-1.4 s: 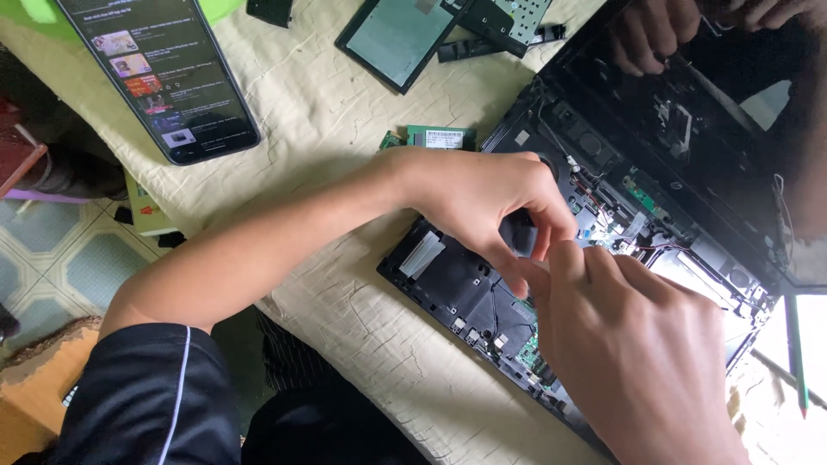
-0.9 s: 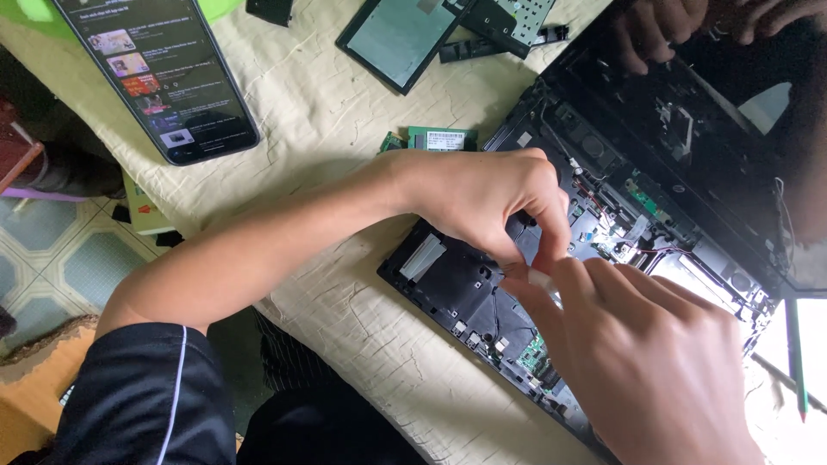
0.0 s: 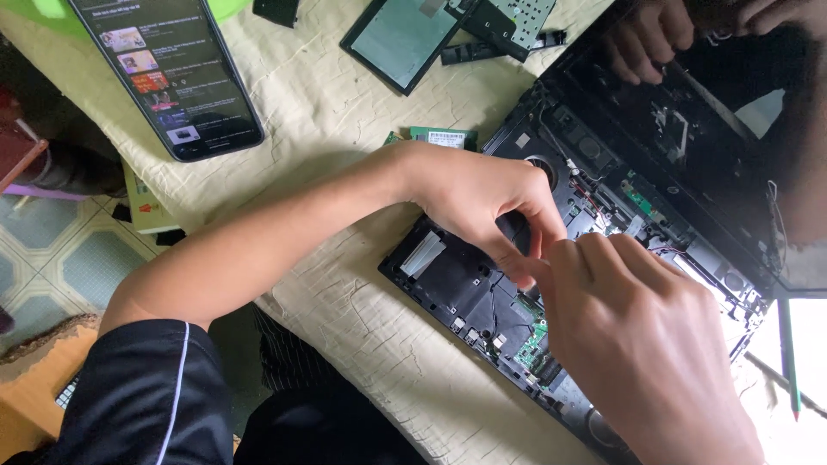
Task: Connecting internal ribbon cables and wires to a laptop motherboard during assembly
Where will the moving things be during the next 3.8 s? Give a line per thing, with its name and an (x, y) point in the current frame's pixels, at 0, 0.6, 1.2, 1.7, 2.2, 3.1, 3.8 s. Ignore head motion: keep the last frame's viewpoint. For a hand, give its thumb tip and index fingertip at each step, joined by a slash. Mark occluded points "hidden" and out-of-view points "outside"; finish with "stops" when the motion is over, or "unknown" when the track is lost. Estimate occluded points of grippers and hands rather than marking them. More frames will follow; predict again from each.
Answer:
small white ribbon cable: (537, 271) (535, 266) (517, 265) (523, 261) (514, 269) hidden (531, 267)
left hand: (533, 291)/(553, 291) (517, 259)/(525, 273) (509, 287)/(512, 278) (521, 285)/(519, 274) (503, 288)/(547, 280) (502, 269)/(546, 276) (504, 196)/(594, 190)
right hand: (528, 268)/(565, 282) (506, 258)/(562, 270) (577, 277)/(548, 285) (546, 266)/(538, 255) (580, 288)/(544, 288) (518, 268)/(540, 283) (528, 263)/(531, 274)

